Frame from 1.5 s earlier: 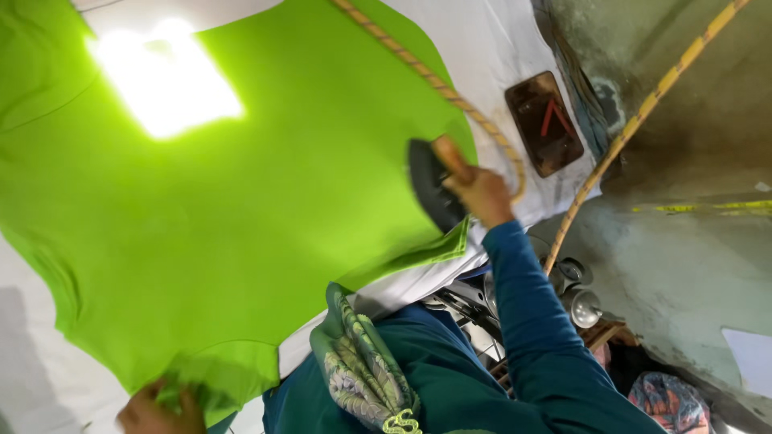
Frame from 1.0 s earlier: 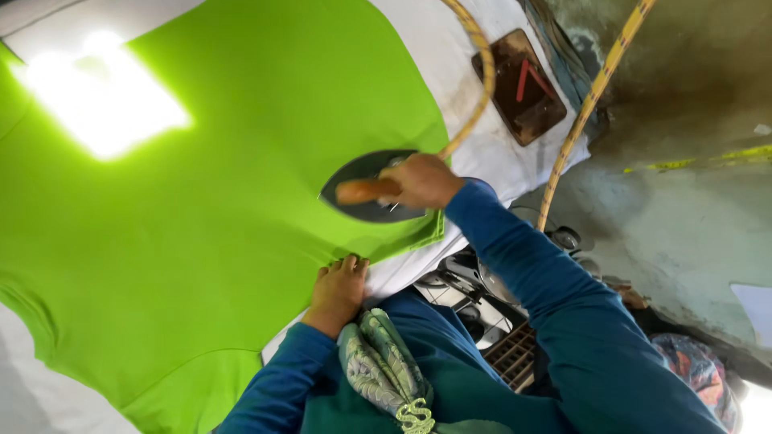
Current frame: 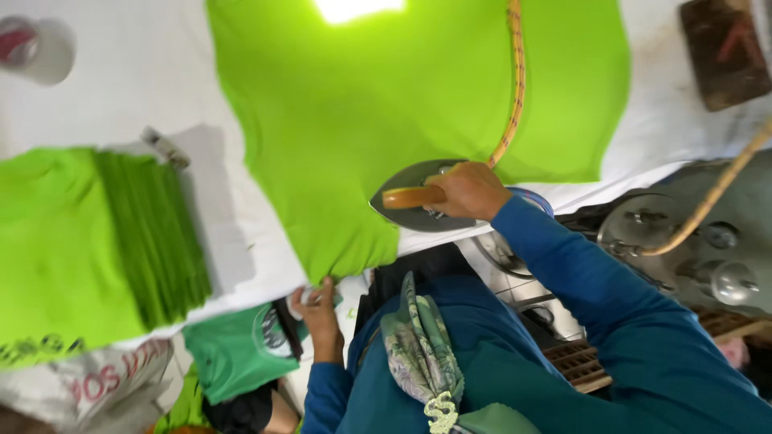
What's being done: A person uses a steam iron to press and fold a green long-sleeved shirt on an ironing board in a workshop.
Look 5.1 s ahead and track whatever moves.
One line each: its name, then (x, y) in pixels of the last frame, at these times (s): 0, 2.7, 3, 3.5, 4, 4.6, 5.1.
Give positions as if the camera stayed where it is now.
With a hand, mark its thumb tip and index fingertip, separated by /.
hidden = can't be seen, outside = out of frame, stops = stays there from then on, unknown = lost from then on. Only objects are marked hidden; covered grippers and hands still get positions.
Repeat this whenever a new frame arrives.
green long-sleeved shirt: (410, 90) (382, 113) (419, 84) (401, 70) (399, 65) (410, 48) (409, 45)
steam iron with wooden handle: (428, 195) (725, 24) (726, 32) stops
left hand: (327, 292)/(306, 297) (342, 311)/(327, 300) (359, 307)/(346, 312) (243, 213)/(257, 202) (249, 95)/(258, 88) (340, 137)/(337, 126) (278, 191)/(269, 185)
right hand: (426, 213)/(439, 205) outside (597, 159)/(608, 174) (616, 107)/(623, 100) (577, 40)/(588, 31) (360, 131)/(354, 99) (332, 27)/(331, 25)

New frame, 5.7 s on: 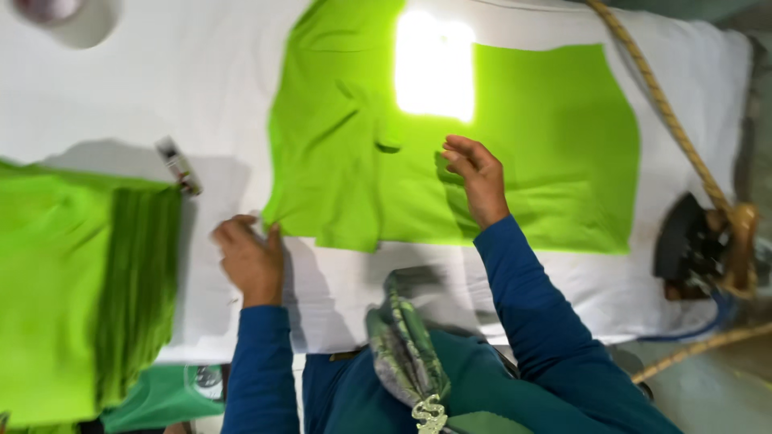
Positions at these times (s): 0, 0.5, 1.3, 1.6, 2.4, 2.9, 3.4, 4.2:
green long-sleeved shirt: (440, 145) (440, 145) (440, 145) (440, 145) (456, 148) (440, 146) (448, 143) (454, 148)
left hand: (278, 237)/(252, 227) (410, 189)/(434, 161) (494, 263)/(502, 225) (490, 270)/(500, 231) (302, 221)/(278, 196) (290, 202)/(275, 180) (300, 203)/(293, 185) (313, 212)/(317, 191)
right hand: (457, 160)/(460, 144) (565, 192)/(569, 173) (556, 231)/(579, 211) (576, 232)/(604, 215) (366, 240)/(383, 231) (484, 76)/(480, 55) unknown

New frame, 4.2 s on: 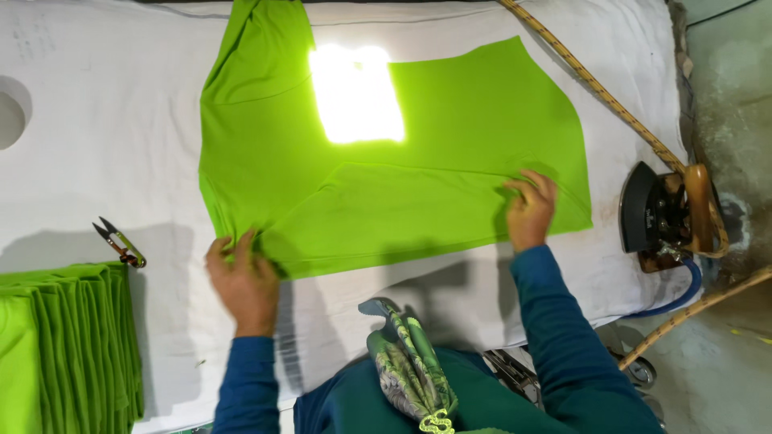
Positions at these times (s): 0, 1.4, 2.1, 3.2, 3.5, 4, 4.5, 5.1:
green long-sleeved shirt: (392, 169) (385, 170) (374, 172) (414, 168) (414, 168) (414, 168) (399, 170) (397, 200)
left hand: (260, 261)/(258, 241) (385, 207)/(361, 171) (386, 210)/(363, 170) (318, 265)/(286, 234) (282, 262)/(247, 231) (204, 153)/(206, 165) (209, 172)/(209, 151) (203, 170)/(207, 165)
right hand: (515, 202)/(502, 194) (521, 177)/(524, 171) (514, 202)/(517, 194) (489, 208)/(512, 179) (494, 201)/(511, 175) (489, 89)/(476, 78) (492, 83)/(474, 68) (498, 170)/(473, 152)

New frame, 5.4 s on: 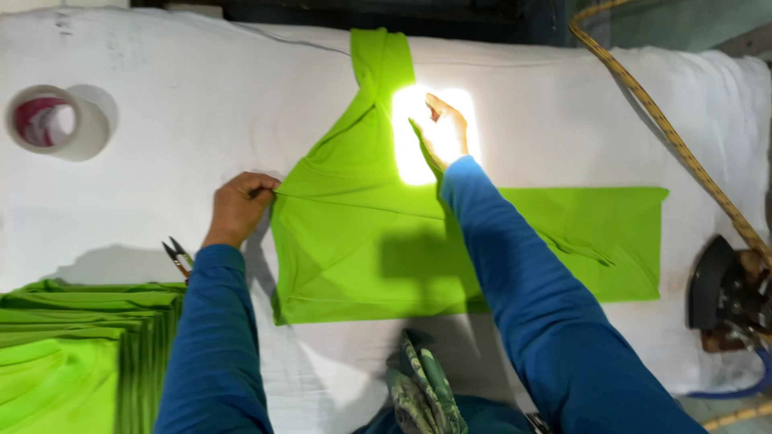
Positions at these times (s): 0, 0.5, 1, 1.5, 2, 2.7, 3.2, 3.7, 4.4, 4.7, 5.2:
green long-sleeved shirt: (452, 247) (465, 244) (441, 248) (453, 245) (453, 245) (453, 245) (476, 248) (455, 245) (451, 249) (473, 247) (464, 251)
left hand: (269, 198)/(277, 191) (271, 191)/(283, 191) (362, 229)/(328, 187) (415, 278)/(424, 253) (403, 263)/(399, 238) (350, 236)/(304, 200) (316, 225)/(311, 206) (324, 235)/(313, 219) (289, 226)/(298, 219) (282, 232)/(300, 209) (281, 241)/(296, 227)
right hand: (421, 130)/(429, 103) (424, 307)/(413, 308) (397, 341)/(395, 343) (610, 279)/(609, 265) (629, 284)/(633, 264) (608, 215)/(629, 190) (411, 357)/(408, 346) (552, 271)/(548, 264) (536, 269)/(547, 268) (546, 270)/(555, 272) (644, 292)/(639, 268)

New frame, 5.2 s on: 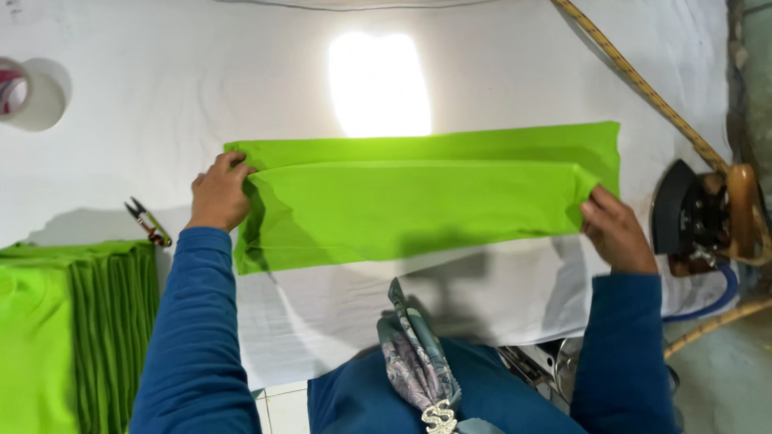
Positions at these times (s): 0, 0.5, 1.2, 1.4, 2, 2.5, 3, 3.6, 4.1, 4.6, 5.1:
green long-sleeved shirt: (422, 199) (422, 197) (415, 197) (410, 195) (422, 183) stops
steam iron with wooden handle: (702, 215) (702, 215) (702, 215) (702, 215) (702, 215) (702, 215) (702, 215) (709, 203) (709, 202) (494, 201) (312, 168)
left hand: (239, 198)/(253, 185) (269, 168)/(261, 176) (269, 171)/(258, 178) (267, 174)/(254, 173) (309, 187)/(310, 178) (367, 204)/(353, 177) (414, 238)/(385, 180) (534, 221)/(533, 179) (526, 224)/(531, 183) (275, 166)/(270, 151) (235, 182)/(237, 156)
right hand: (596, 220)/(592, 198) (591, 177)/(585, 174) (541, 163)/(557, 141) (511, 177)/(538, 152) (369, 247)/(365, 240) (374, 273)/(374, 269) (507, 196)/(524, 166) (722, 205)/(762, 196) (715, 204)/(742, 195) (508, 209)/(512, 155) (316, 166)/(323, 151)

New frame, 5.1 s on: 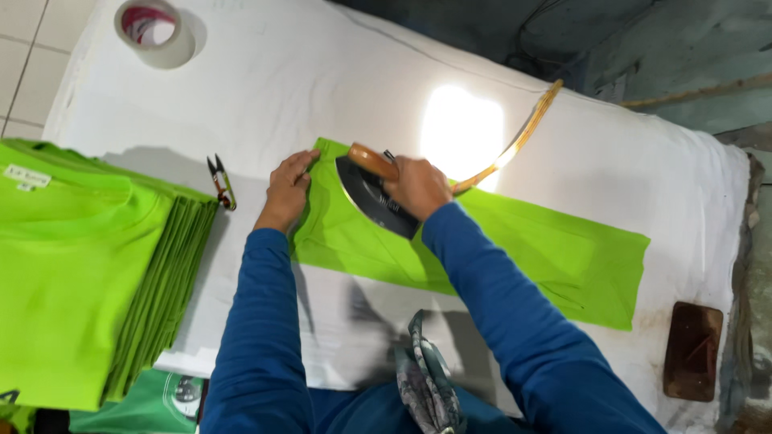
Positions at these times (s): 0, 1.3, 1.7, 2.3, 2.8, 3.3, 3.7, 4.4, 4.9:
green long-sleeved shirt: (470, 241) (470, 241) (470, 241) (470, 241) (470, 241) (470, 241) (470, 241) (451, 245) (415, 236)
steam iron with wooden handle: (380, 190) (477, 271) (534, 251) (581, 309) (677, 337) (695, 350) stops
left hand: (305, 179)/(316, 157) (402, 266)/(388, 234) (430, 268)/(414, 231) (430, 265)/(413, 229) (482, 286)/(476, 243) (562, 330)/(580, 288) (562, 331)/(575, 287) (592, 315)/(583, 275) (456, 227)/(472, 230)
right hand: (389, 191)/(397, 180) (486, 287)/(489, 281) (554, 260)/(555, 259) (603, 330)/(598, 317) (697, 352)/(704, 349) (744, 352)/(741, 363) (752, 368)/(767, 363) (620, 292)/(624, 277) (522, 278)/(539, 244)

